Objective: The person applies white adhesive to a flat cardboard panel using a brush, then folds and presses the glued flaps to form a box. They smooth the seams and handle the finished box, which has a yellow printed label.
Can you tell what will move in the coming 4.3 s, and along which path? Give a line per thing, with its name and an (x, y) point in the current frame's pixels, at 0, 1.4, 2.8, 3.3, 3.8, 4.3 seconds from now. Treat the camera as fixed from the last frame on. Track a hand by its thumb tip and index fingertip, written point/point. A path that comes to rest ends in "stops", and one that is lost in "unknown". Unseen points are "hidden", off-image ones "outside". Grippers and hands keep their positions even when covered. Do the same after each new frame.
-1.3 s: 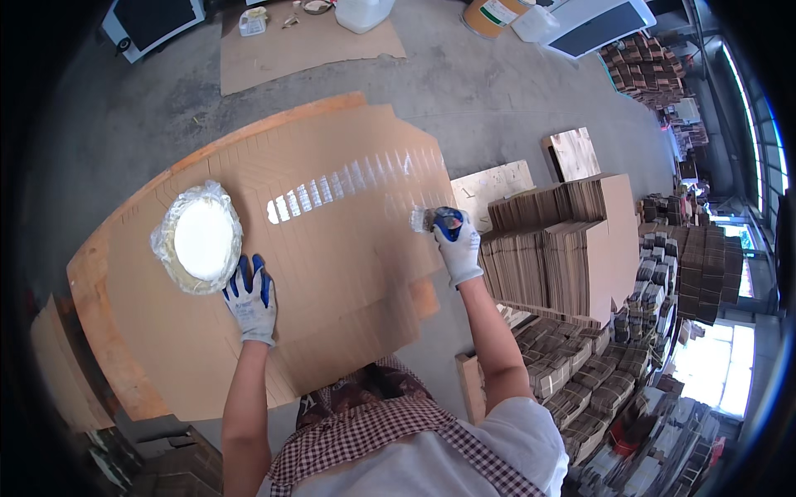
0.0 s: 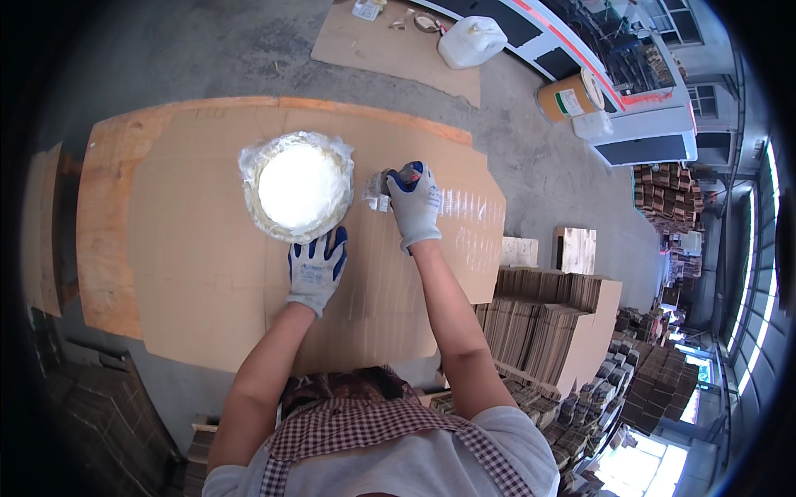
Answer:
glue brush with red-tipped handle: (393, 181) (390, 188) (421, 185) (467, 196) (449, 193) (389, 212)
right hand: (388, 178)/(404, 173) (387, 194)/(395, 180) (413, 183)/(429, 181) (460, 193)/(476, 195) (441, 191)/(453, 188) (383, 218)/(392, 202)

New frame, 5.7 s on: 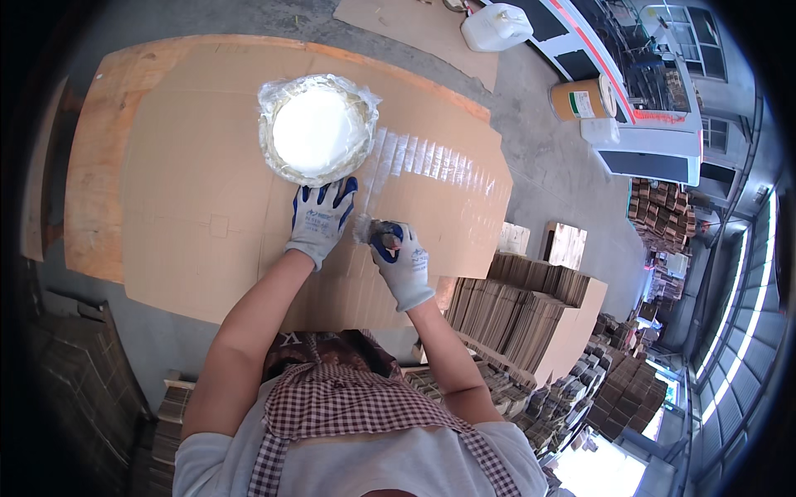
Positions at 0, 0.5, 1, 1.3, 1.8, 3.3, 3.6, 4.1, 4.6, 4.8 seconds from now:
glue brush with red-tipped handle: (378, 235) (376, 245) (434, 238) (419, 200) (435, 187) (475, 184) (495, 192) (487, 174) (503, 178) (497, 177)
left hand: (346, 209)/(352, 186) (345, 208)/(351, 183) (344, 207)/(350, 181) (345, 206)/(350, 181) (341, 207)/(345, 185) (336, 207)/(342, 185) stops
right hand: (375, 248)/(388, 225) (370, 258)/(382, 237) (427, 244)/(441, 228) (415, 212)/(428, 191) (413, 207)/(419, 185) (471, 197)/(476, 178) (490, 195)/(501, 187) (486, 172)/(498, 172) (503, 176)/(515, 179) (494, 175)/(505, 177)

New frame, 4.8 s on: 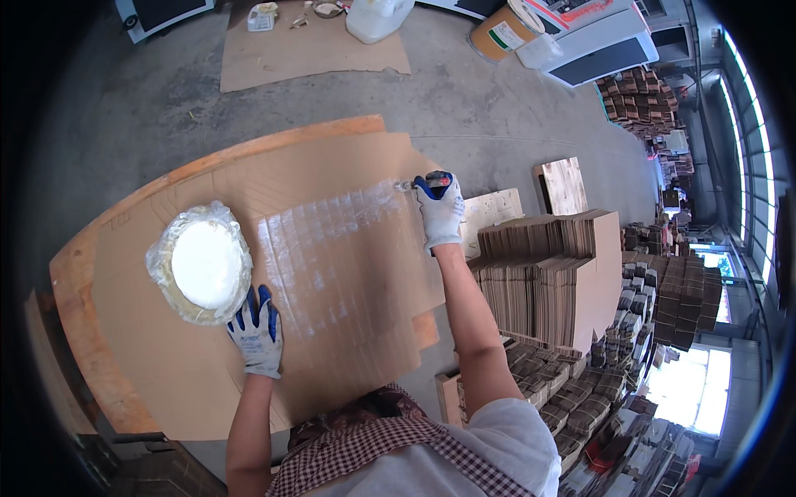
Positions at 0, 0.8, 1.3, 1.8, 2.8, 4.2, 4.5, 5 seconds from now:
glue brush with red-tipped handle: (423, 184) (468, 177) (385, 184) (367, 218) (392, 282) (373, 278) (372, 293) (339, 287)
right hand: (418, 184)/(433, 178) (462, 173)/(477, 170) (369, 186)/(390, 179) (367, 218)/(383, 211) (394, 290)/(398, 274) (367, 294)/(376, 270) (371, 305)/(368, 288) (342, 319)/(328, 301)

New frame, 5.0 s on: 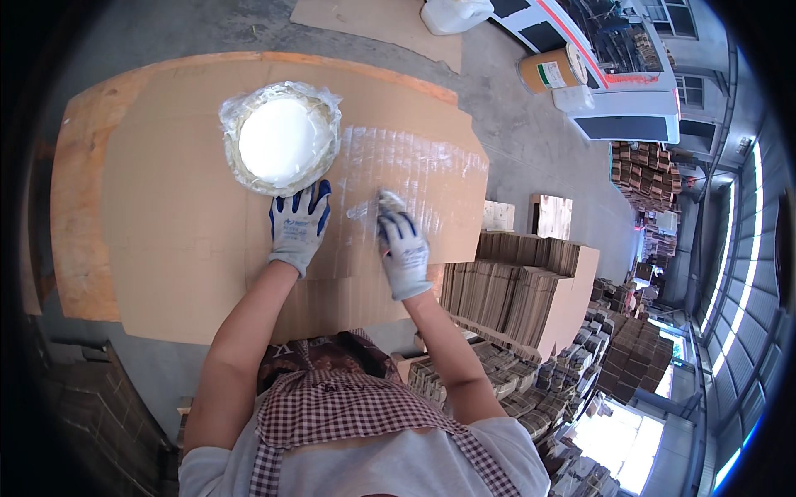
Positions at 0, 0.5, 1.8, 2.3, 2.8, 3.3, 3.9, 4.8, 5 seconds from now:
glue brush with red-tipped handle: (391, 209) (371, 198) (368, 217) (369, 243) (365, 258) (363, 245) (355, 231) (428, 238) (424, 255)
left hand: (323, 210)/(324, 185) (326, 209)/(329, 184) (325, 210)/(327, 184) (325, 210)/(327, 187) (320, 209)/(324, 184) (321, 208)/(325, 184) (323, 211)/(326, 184) (322, 211)/(321, 187) (350, 271)/(361, 253)
right hand: (380, 241)/(377, 218) (368, 224)/(367, 201) (358, 226)/(371, 206) (362, 253)/(375, 233) (357, 267)/(372, 248) (355, 257)/(364, 236) (348, 245)/(355, 222) (423, 235)/(437, 231) (418, 257)/(433, 250)

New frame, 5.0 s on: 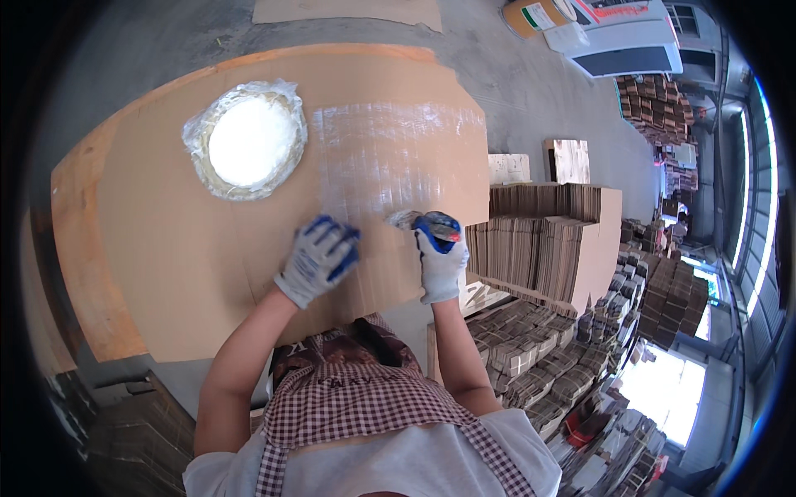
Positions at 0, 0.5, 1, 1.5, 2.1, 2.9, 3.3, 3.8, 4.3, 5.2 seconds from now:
glue brush with red-tipped handle: (423, 225) (404, 224) (408, 205) (453, 192) (455, 193) (493, 165) (490, 153) (479, 160) (456, 152) (470, 124)
left hand: (349, 257)/(356, 236) (376, 272)/(383, 256) (378, 273)/(386, 252) (379, 276)/(386, 253) (408, 266)/(418, 239) (410, 268)/(417, 239) (410, 268)/(417, 239) (412, 268)/(419, 240) stops
right hand: (417, 229)/(432, 218) (396, 228)/(410, 217) (404, 210)/(418, 197) (449, 193)/(464, 191) (463, 187)/(465, 186) (503, 158)/(500, 159) (487, 157)/(492, 150) (489, 161)/(482, 151) (461, 158)/(457, 146) (470, 127)/(474, 121)

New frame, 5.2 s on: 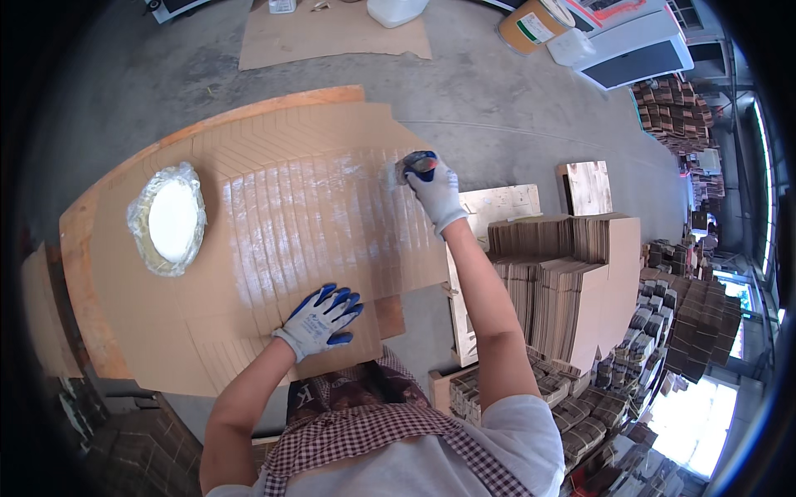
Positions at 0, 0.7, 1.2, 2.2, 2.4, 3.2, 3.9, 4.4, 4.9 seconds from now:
glue brush with red-tipped handle: (410, 168) (372, 169) (352, 160) (435, 161) (458, 169) (452, 153) (465, 203) (456, 249) (409, 234)
left hand: (353, 337)/(360, 305) (354, 337)/(362, 305) (353, 338)/(359, 305) (396, 334)/(403, 299) (397, 331)/(405, 296) stops
right hand: (408, 171)/(416, 163) (370, 177)/(373, 164) (345, 164)/(357, 155) (438, 163)/(446, 158) (459, 167)/(468, 161) (445, 149)/(462, 148) (456, 207)/(465, 199) (450, 254)/(461, 241) (404, 243)/(412, 227)

